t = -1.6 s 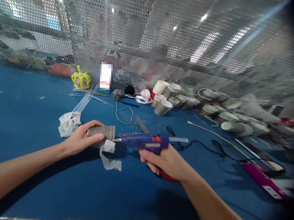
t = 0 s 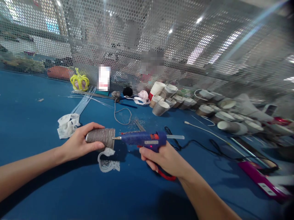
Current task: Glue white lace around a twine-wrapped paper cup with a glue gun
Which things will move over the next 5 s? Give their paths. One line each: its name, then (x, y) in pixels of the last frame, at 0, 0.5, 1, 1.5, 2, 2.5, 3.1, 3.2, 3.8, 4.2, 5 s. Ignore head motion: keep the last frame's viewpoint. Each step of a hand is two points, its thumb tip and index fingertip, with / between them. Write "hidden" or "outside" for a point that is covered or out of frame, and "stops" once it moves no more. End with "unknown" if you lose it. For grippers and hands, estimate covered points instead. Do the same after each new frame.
twine-wrapped paper cup: (102, 138) (102, 138) (101, 136) (101, 135) (102, 140) (104, 135) (104, 136) (104, 135) (104, 135) (106, 137) (116, 130)
white lace strip: (107, 160) (107, 159) (108, 157) (108, 156) (109, 161) (109, 156) (111, 156) (111, 156) (111, 152) (113, 151) (119, 140)
blue hot glue gun: (146, 140) (146, 140) (146, 140) (145, 140) (146, 136) (156, 121) (153, 117) (153, 118) (158, 122) stops
left hand: (104, 141)/(104, 130) (105, 140)/(104, 130) (104, 137)/(103, 131) (103, 137)/(103, 130) (105, 145)/(104, 132) (104, 138)/(105, 127) (105, 139)/(105, 129) (105, 139)/(105, 129) (104, 135)/(108, 130) (106, 134)/(111, 130) (106, 150)/(108, 148)
right hand: (137, 147)/(145, 159) (137, 147)/(144, 158) (137, 148)/(143, 159) (136, 148)/(143, 159) (138, 142)/(142, 156) (150, 126)/(151, 128) (149, 119)/(150, 127) (152, 119)/(152, 126) (120, 149)/(115, 142) (120, 144)/(120, 145) (126, 137)/(129, 140)

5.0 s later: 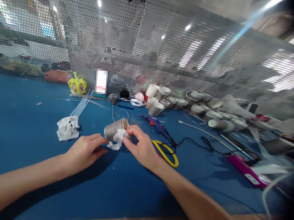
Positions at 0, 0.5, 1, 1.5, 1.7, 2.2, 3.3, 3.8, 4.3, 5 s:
twine-wrapped paper cup: (115, 130) (112, 127) (117, 129) (111, 152) (110, 154) (110, 163) (109, 163) (107, 147) stops
white lace strip: (118, 139) (112, 143) (112, 140) (113, 142) (112, 142) (113, 148) (115, 147) (114, 139) (115, 141) (115, 143)
left hand: (106, 149)/(108, 148) (119, 160)/(116, 145) (103, 146)/(111, 137) (102, 131)/(98, 137) (102, 132)/(98, 139) (104, 137)/(100, 144) (104, 137)/(103, 136) (113, 154)/(111, 133) (111, 154)/(110, 135) (111, 157)/(110, 133)
right hand: (125, 136)/(127, 139) (119, 142)/(121, 147) (123, 138)/(126, 142) (123, 149)/(121, 149) (123, 151)/(123, 151) (123, 156)/(123, 155) (123, 154)/(125, 155) (120, 147)/(119, 142) (122, 150)/(117, 147) (124, 149)/(117, 146)

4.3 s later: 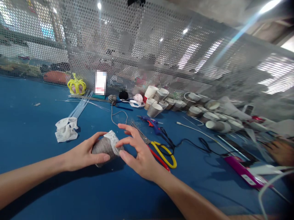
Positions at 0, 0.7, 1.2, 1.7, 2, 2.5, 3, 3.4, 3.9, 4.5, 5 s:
twine-wrapped paper cup: (105, 149) (105, 149) (106, 152) (106, 153) (106, 152) (105, 145) (107, 150) (106, 149) (107, 152) (101, 160) (100, 165)
white lace strip: (113, 142) (114, 144) (115, 148) (115, 149) (115, 149) (114, 141) (115, 145) (115, 144) (115, 147) (107, 153) (103, 160)
left hand: (110, 155)/(109, 135) (110, 159)/(108, 134) (108, 162)/(109, 132) (106, 163)/(109, 132) (107, 163)/(109, 131) (110, 154)/(107, 132) (111, 158)/(109, 135) (108, 159)/(108, 130) (108, 164)/(110, 131) (105, 138)/(107, 134) (106, 139)/(111, 137)
right hand: (121, 151)/(116, 148) (122, 150)/(116, 147) (120, 150)/(115, 141) (120, 149)/(115, 140) (119, 150)/(114, 139) (119, 143)/(117, 147) (116, 146)/(119, 152) (115, 147)/(117, 150) (115, 148)/(117, 152) (113, 161)/(115, 163) (111, 169)/(114, 173)

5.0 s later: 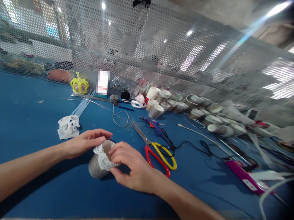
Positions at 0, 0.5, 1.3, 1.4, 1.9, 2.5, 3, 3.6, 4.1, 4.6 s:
twine-wrapped paper cup: (101, 163) (105, 155) (105, 138) (105, 138) (105, 144) (104, 139) stops
white lace strip: (104, 158) (111, 147) (111, 152) (110, 152) (109, 155) (105, 151) stops
blue hot glue gun: (153, 123) (153, 123) (153, 123) (153, 123) (153, 123) (154, 117) (142, 142) (141, 143) (142, 144) (142, 138)
left hand: (108, 138)/(112, 136) (103, 149)/(107, 141) (111, 149)/(106, 134) (110, 148)/(106, 132) (108, 139)/(108, 136) (108, 133)/(107, 131) (107, 129)/(104, 133) stops
right hand: (112, 167)/(115, 172) (116, 153)/(117, 154) (128, 139)/(127, 135) (147, 123)/(144, 127) (152, 126)/(153, 124) (146, 129)/(144, 129) (134, 151)/(137, 152) (134, 150)/(139, 153) (135, 151)/(140, 155) (134, 147)/(137, 155)

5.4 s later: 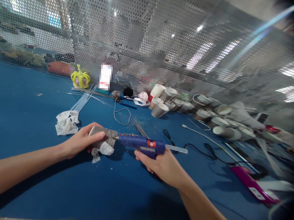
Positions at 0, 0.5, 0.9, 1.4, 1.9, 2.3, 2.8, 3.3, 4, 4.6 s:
blue hot glue gun: (144, 145) (144, 147) (145, 146) (144, 146) (146, 145) (147, 144) (148, 143) (150, 144) (151, 142) (147, 147)
right hand: (136, 151)/(138, 158) (135, 153)/(139, 160) (135, 153)/(140, 162) (136, 153)/(142, 163) (137, 152)/(142, 160) (137, 151)/(144, 160) (138, 149)/(146, 161) (139, 150)/(146, 161) (141, 149)/(148, 161) (137, 153)/(144, 162)

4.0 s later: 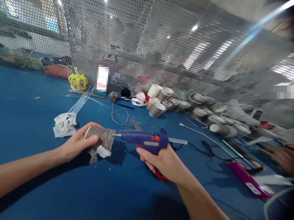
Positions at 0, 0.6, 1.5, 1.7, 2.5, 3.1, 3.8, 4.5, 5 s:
twine-wrapped paper cup: (100, 139) (100, 137) (100, 138) (100, 139) (99, 136) (101, 137) (101, 133) (103, 135) (106, 137)
white lace strip: (101, 153) (101, 151) (101, 151) (102, 154) (101, 150) (104, 152) (106, 141) (105, 145) (109, 146)
blue hot glue gun: (147, 141) (143, 145) (144, 142) (145, 137) (143, 145) (147, 129) (149, 120) (152, 125) (152, 125)
left hand: (100, 135)/(102, 131) (101, 135)/(102, 131) (100, 134)/(101, 131) (100, 137)/(101, 132) (99, 132)/(101, 131) (99, 137)/(102, 127) (97, 128)/(101, 128) (98, 128)/(107, 129) (101, 129)/(110, 133)
right hand: (137, 148)/(145, 159) (133, 152)/(141, 161) (134, 148)/(140, 158) (134, 144)/(141, 157) (133, 152)/(138, 160) (138, 136)/(137, 143) (144, 120)/(145, 127) (124, 140)/(120, 131) (115, 144)/(118, 149)

